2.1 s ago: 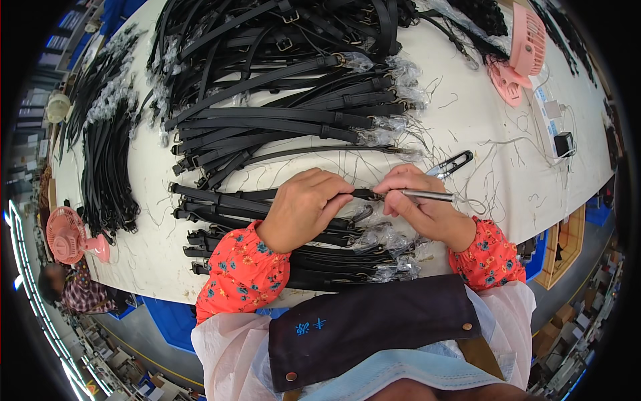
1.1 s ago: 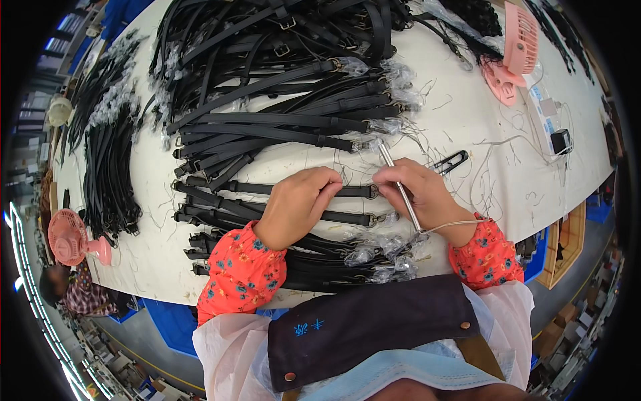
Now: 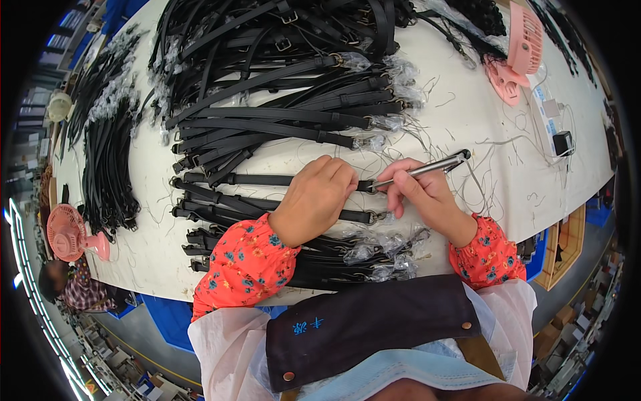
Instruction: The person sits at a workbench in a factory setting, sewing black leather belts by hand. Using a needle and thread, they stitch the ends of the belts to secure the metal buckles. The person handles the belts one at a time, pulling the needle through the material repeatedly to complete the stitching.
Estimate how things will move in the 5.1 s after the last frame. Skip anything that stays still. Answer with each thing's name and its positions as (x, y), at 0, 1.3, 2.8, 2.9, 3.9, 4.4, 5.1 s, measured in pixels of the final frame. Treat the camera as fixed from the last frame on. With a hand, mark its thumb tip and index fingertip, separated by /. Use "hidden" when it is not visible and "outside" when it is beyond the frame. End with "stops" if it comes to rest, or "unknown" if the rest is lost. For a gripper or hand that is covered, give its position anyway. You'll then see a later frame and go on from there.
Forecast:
silver corded pen-shaped tool: (421, 170) (414, 176) (416, 175) (416, 175) (408, 190) (407, 185) (413, 177)
black leather belt with buckle: (284, 180) (284, 180) (281, 181) (281, 182) (269, 184) (271, 179) (314, 170)
right hand: (397, 173)/(380, 181) (389, 181)/(372, 185) (391, 177)/(376, 183) (392, 177)/(375, 183) (384, 192)/(376, 175) (387, 183)/(382, 171) (395, 173)/(389, 155)

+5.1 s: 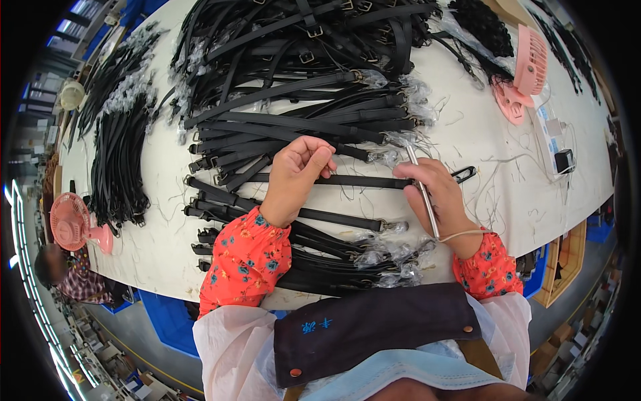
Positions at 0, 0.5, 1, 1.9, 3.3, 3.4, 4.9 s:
silver corded pen-shaped tool: (423, 190) (398, 191) (394, 195) (396, 202) (417, 189) (418, 189) (414, 202)
black leather belt with buckle: (329, 179) (324, 179) (324, 179) (307, 177) (326, 180) (331, 180) (303, 184)
right hand: (406, 186)/(401, 168) (376, 192)/(357, 186) (372, 196)/(354, 187) (375, 205)/(358, 192) (409, 195)/(402, 179) (408, 194)/(402, 179) (409, 204)/(402, 192)

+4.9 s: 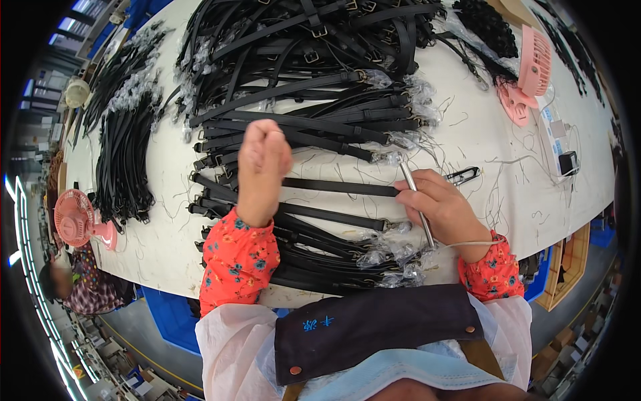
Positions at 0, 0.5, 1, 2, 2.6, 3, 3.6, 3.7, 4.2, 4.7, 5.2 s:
silver corded pen-shaped tool: (417, 203) (426, 192) (416, 195) (432, 193) (424, 196) (423, 197) (427, 195) (427, 194) (424, 196) (427, 196) (433, 195)
black leather belt with buckle: (306, 184) (321, 179) (309, 185) (297, 185) (296, 185) (297, 185) (300, 186) (301, 187) (301, 188) (296, 187) (322, 217)
left hand: (269, 124)/(272, 127) (313, 163)/(312, 142) (337, 182)/(332, 180) (362, 195)/(361, 191) (362, 198)/(360, 194) (363, 198)/(360, 195) (366, 196)/(366, 188) (367, 195)/(368, 187) (367, 194)/(366, 189) (360, 188)/(362, 180) (335, 169)/(345, 148)
right hand: (411, 204)/(405, 193) (412, 197)/(408, 184) (400, 203)/(395, 189) (412, 198)/(395, 194) (403, 200)/(389, 197) (403, 199)/(388, 195) (406, 196)/(392, 193) (406, 196)/(391, 192) (402, 198)/(389, 195) (404, 197)/(390, 193) (411, 193)/(401, 181)

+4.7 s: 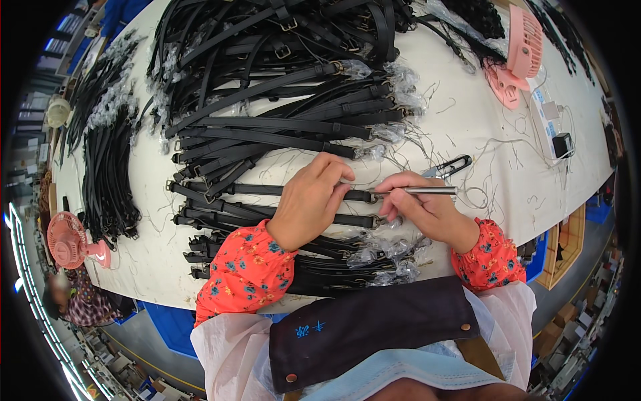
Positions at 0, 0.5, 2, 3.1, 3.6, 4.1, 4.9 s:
silver corded pen-shaped tool: (417, 190) (423, 189) (398, 190) (426, 166) (426, 166) (422, 166) (421, 169)
black leather belt with buckle: (278, 190) (308, 219) hidden hidden hidden hidden hidden
black leather belt with buckle: (270, 137) (264, 138) (276, 186) (282, 184) stops
left hand: (346, 186)/(347, 177) (318, 167)/(326, 146) (339, 198)/(343, 188) (355, 192)/(361, 187) (355, 197)/(360, 191) (360, 186)/(359, 181) (358, 185)/(360, 180)
right hand: (392, 193)/(377, 189) (399, 188)/(388, 177) (385, 199)/(379, 186) (414, 161)/(392, 180) (413, 160)/(401, 199) (405, 165)/(395, 196) (401, 169)/(387, 187)

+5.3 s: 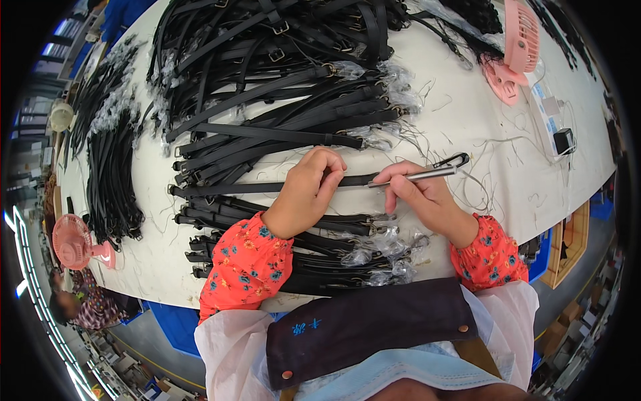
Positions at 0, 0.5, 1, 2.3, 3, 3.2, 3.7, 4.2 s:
silver corded pen-shaped tool: (416, 176) (399, 195) (399, 194) (427, 165) (421, 172) (419, 172) (418, 173) hidden
left hand: (340, 173)/(337, 171) (339, 171)/(336, 171) (338, 173)/(336, 172) (356, 182)/(359, 159) (350, 187)/(347, 184) (349, 198)/(348, 193) stops
right hand: (394, 179)/(376, 186) (378, 203)/(364, 188) (376, 204)/(363, 189) (412, 162)/(390, 160) (397, 172)/(381, 180) stops

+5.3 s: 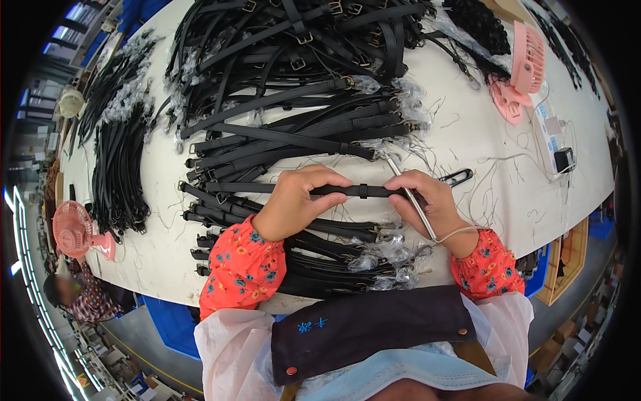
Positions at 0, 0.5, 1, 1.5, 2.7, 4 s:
silver corded pen-shaped tool: (411, 196) (409, 203) (405, 206) (403, 212) (400, 212) (404, 202)
left hand: (342, 200)/(348, 181) (340, 190)/(340, 184) (347, 191)/(346, 194) (344, 188)/(343, 193) (333, 177)/(337, 183) (340, 194)/(345, 186)
right hand: (393, 200)/(390, 185) (389, 204)/(387, 191) (386, 206)/(384, 195) (383, 211)/(382, 200) (382, 212)/(380, 204) (390, 203)/(388, 190)

